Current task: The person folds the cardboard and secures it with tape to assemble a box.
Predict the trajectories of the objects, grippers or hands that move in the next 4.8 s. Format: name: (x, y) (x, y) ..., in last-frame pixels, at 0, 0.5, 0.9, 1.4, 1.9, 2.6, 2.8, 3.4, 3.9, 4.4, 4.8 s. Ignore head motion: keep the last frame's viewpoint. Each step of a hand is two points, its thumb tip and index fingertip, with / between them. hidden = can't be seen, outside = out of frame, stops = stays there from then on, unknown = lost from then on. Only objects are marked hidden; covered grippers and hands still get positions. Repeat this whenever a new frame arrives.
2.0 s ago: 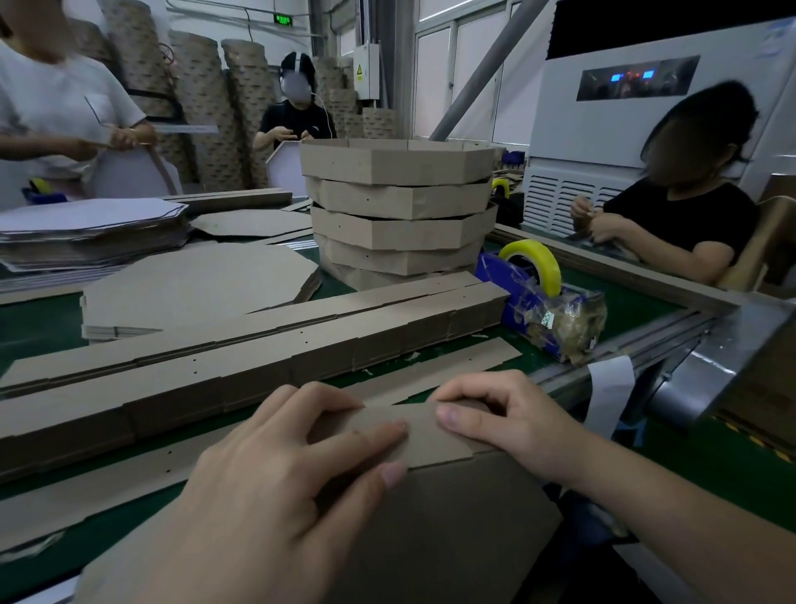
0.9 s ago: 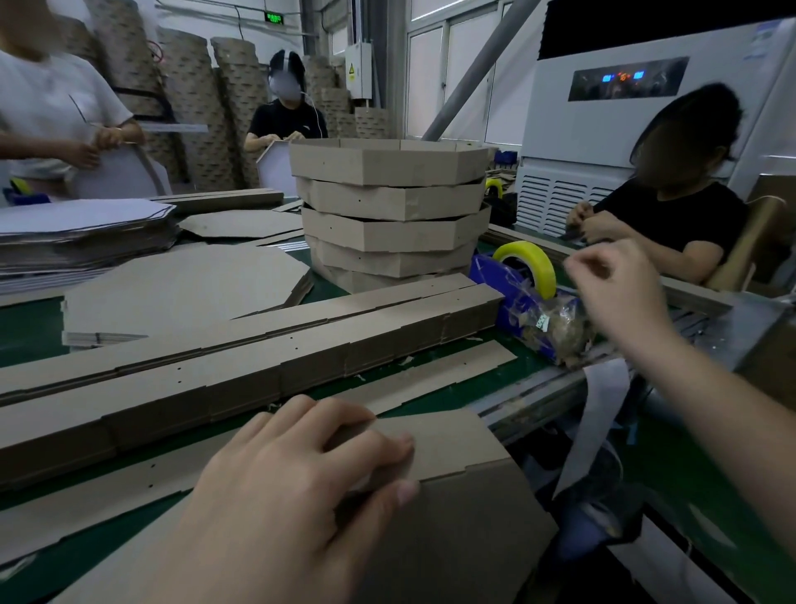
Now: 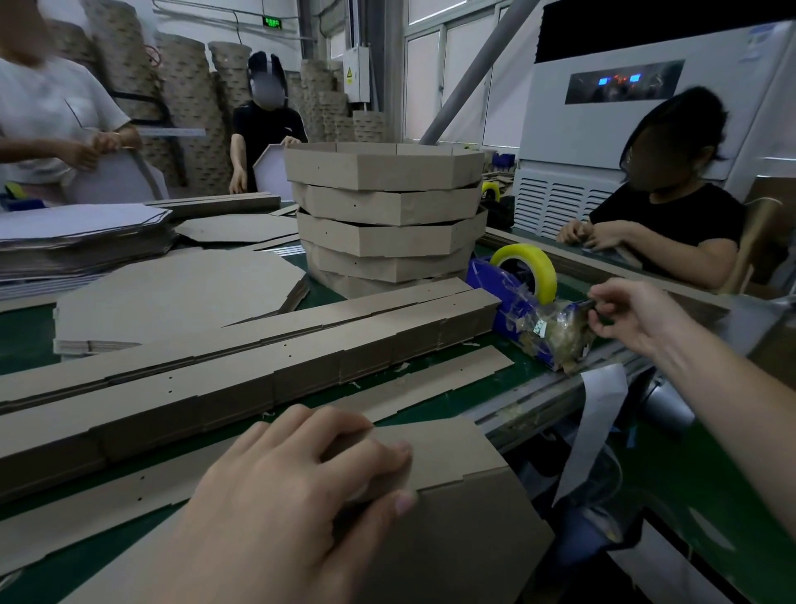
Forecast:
octagonal cardboard box: (398, 542) (388, 550) (388, 554) (380, 566) (379, 568) (352, 572) (366, 564) (383, 583) (378, 591) (390, 574) (388, 567)
piece of clear tape: (580, 305) (607, 325) (441, 496) (421, 491) (416, 498) hidden hidden hidden hidden hidden hidden
left hand: (414, 502)/(416, 482) (413, 498)/(408, 492) (400, 496)/(407, 485) (401, 514)/(403, 497) (399, 515)/(429, 504) (392, 500)/(360, 502) (379, 585)/(381, 499) (379, 571)/(392, 439) (392, 565)/(413, 502) (428, 535)/(431, 516) (421, 533)/(425, 506)
right hand: (590, 291)/(601, 291) (607, 327)/(617, 335) (441, 555)/(421, 541) (395, 511)/(404, 538) (398, 564)/(374, 577) (482, 509)/(439, 501) (444, 430)/(413, 433) (513, 436)/(480, 422) (439, 468)/(427, 460) (429, 455)/(437, 468) (432, 449)/(435, 459)

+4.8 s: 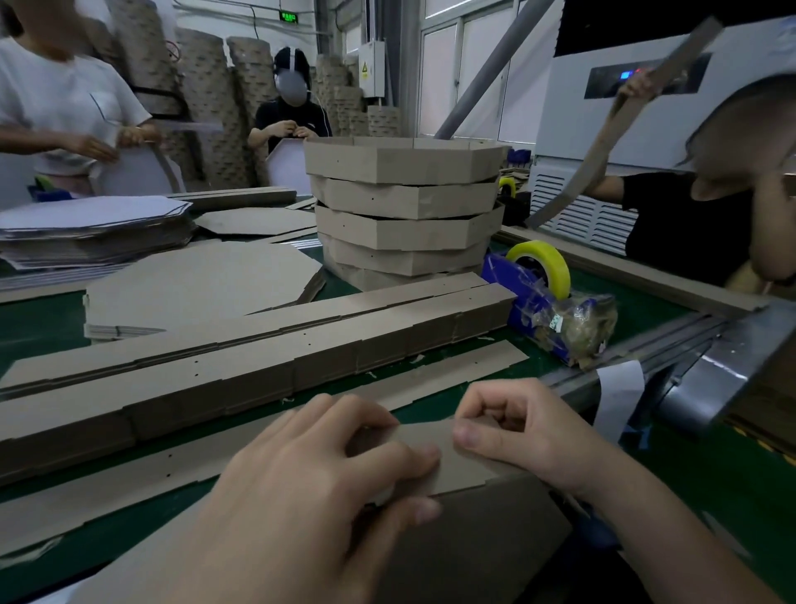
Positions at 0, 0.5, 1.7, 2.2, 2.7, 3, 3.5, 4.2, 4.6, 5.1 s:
octagonal cardboard box: (410, 542) (408, 537) (426, 527) (423, 535) (418, 537) (414, 538) (415, 543) (397, 540) outside outside
piece of clear tape: hidden hidden (618, 331) (595, 329) (454, 472) (448, 456) (452, 475) hidden hidden hidden
left hand: (445, 509)/(446, 486) (453, 503)/(455, 488) (460, 495)/(462, 477) (458, 497)/(447, 493) (443, 501)/(430, 498) (439, 510)/(425, 510) (443, 486)/(460, 478) (431, 497)/(402, 481) (488, 473)/(463, 396) (394, 526)/(388, 448)
right hand: (453, 434)/(455, 444) (591, 275)/(593, 280) (625, 317)/(630, 323) (595, 335)/(600, 349) (434, 500)/(435, 509) (434, 501)/(437, 537) (441, 538)/(410, 534) (490, 472)/(474, 455) (466, 462)/(441, 427) (497, 401)/(495, 415)

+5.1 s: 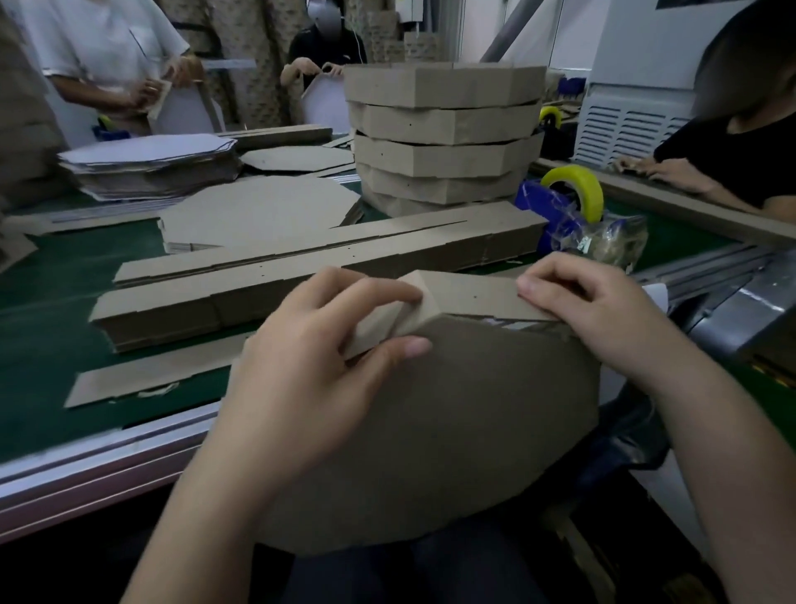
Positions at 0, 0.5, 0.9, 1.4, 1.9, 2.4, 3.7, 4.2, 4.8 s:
octagonal cardboard box: (417, 417) (397, 436) (407, 436) (412, 422) (414, 417) (415, 411) (403, 422) (404, 431) (405, 430)
piece of clear tape: hidden hidden hidden hidden hidden (625, 215) (653, 269) (492, 335) (488, 335)
left hand: (426, 339)/(422, 296) (466, 345)/(478, 323) (469, 345)/(474, 338) (494, 341)/(467, 342) (491, 339)/(469, 336) (495, 334)/(468, 336) (481, 341)/(465, 334) (472, 343)/(476, 333) (479, 344)/(470, 337)
right hand: (512, 276)/(511, 296) (465, 310)/(461, 317) (508, 304)/(493, 323) (536, 274)/(513, 285) (620, 207)/(626, 223) (627, 202)/(627, 204) (660, 262)/(664, 268) (507, 350)/(488, 364) (499, 349)/(480, 373)

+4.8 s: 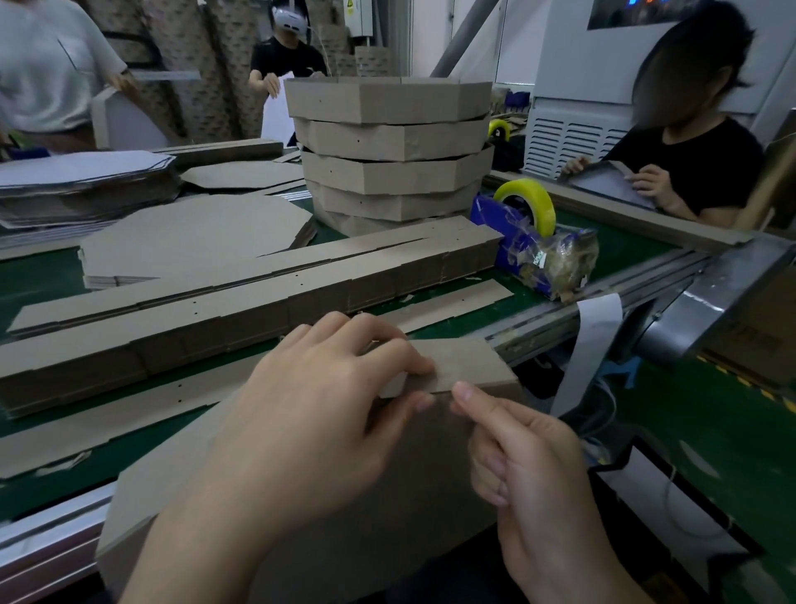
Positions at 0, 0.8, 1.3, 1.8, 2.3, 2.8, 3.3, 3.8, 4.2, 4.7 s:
octagonal cardboard box: (354, 504) (357, 494) (357, 500) (349, 495) (357, 465) (358, 467) (357, 466) (361, 459) (354, 458) (359, 450)
piece of clear tape: hidden hidden hidden hidden hidden hidden hidden (586, 249) (607, 263) (448, 364)
left hand: (434, 395)/(426, 381) (460, 390)/(432, 399) (431, 423)/(414, 393) (412, 403)/(392, 371) (443, 379)/(444, 344) (438, 381)/(445, 347) (436, 385)/(444, 348) (437, 381)/(445, 344) (435, 381)/(402, 350) (443, 383)/(409, 354)
right hand: (456, 397)/(438, 422) (504, 430)/(433, 422) (546, 345)/(524, 362) (498, 378)/(480, 406) (545, 302)/(536, 307) (574, 227)/(573, 239) (570, 224)/(576, 224) (608, 239)/(629, 247) (613, 267)/(614, 264) (471, 358)/(485, 364)

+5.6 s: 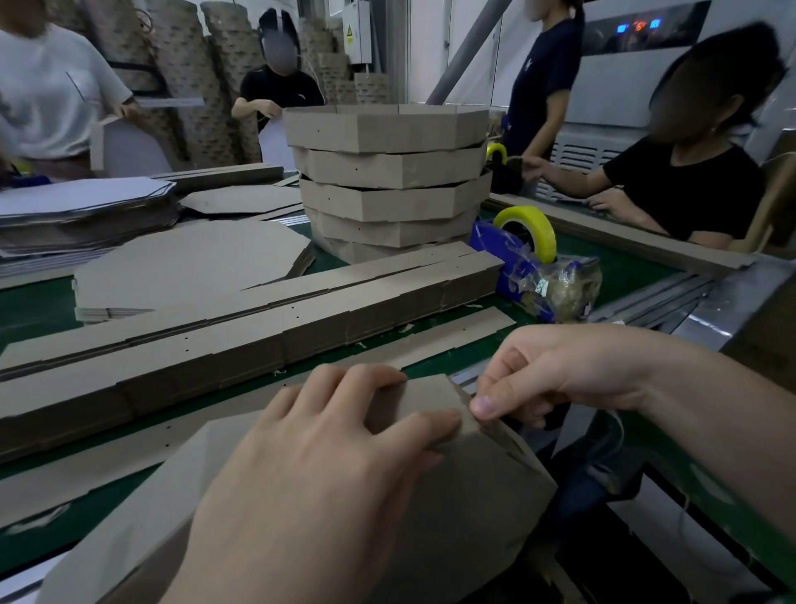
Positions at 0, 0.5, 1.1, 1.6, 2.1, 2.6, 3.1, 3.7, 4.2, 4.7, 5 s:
octagonal cardboard box: (348, 523) (343, 525) (349, 526) (351, 515) (356, 506) (363, 498) (351, 506) (345, 515) (342, 523) (345, 521) (352, 524)
piece of clear tape: hidden hidden hidden hidden hidden (595, 274) (620, 288) (440, 321) (436, 387) (432, 392) (441, 396)
left hand: (429, 453)/(446, 435) (425, 454)/(443, 430) (402, 484)/(462, 418) (372, 520)/(439, 420) (398, 508)/(444, 419) (405, 483)/(445, 420) (430, 434)/(414, 416) (418, 445)/(396, 427) (342, 422)/(356, 368) (421, 455)/(410, 413) (420, 470)/(405, 411)
right hand: (471, 422)/(509, 431) (472, 423)/(522, 447) (473, 412)/(412, 381) (540, 228)/(530, 238) (574, 259)/(575, 260) (621, 268)/(640, 275) (630, 289)/(640, 289) (488, 331)/(493, 341) (450, 382)/(458, 396) (445, 404)/(480, 423) (449, 407)/(470, 417)

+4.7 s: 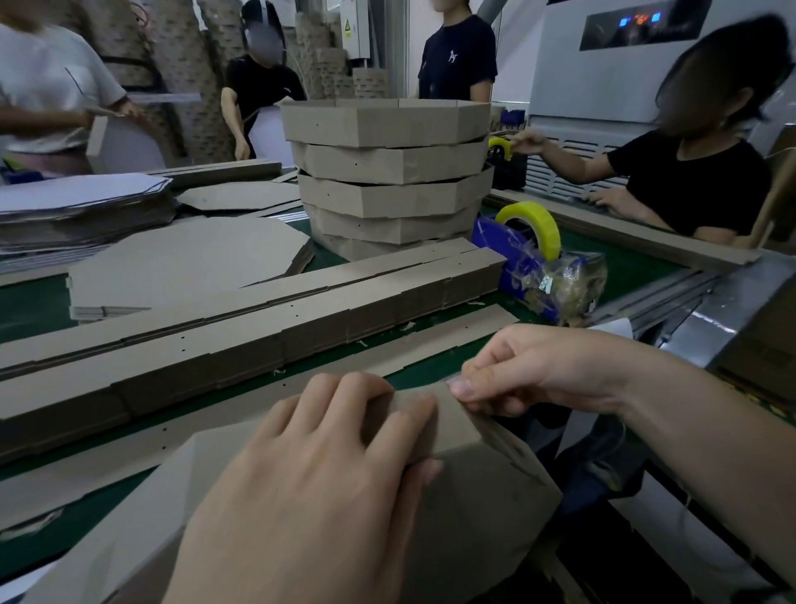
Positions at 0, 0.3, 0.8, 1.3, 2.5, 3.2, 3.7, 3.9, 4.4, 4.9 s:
octagonal cardboard box: (348, 529) (355, 531) outside hidden (377, 66) (361, 76) (359, 80) (362, 79) (364, 77) (356, 77)
left hand: (427, 460)/(414, 415) (426, 475)/(409, 413) (422, 557)/(390, 446) unknown
right hand: (451, 406)/(487, 425) (455, 409)/(476, 418) (434, 513)/(388, 368) unknown

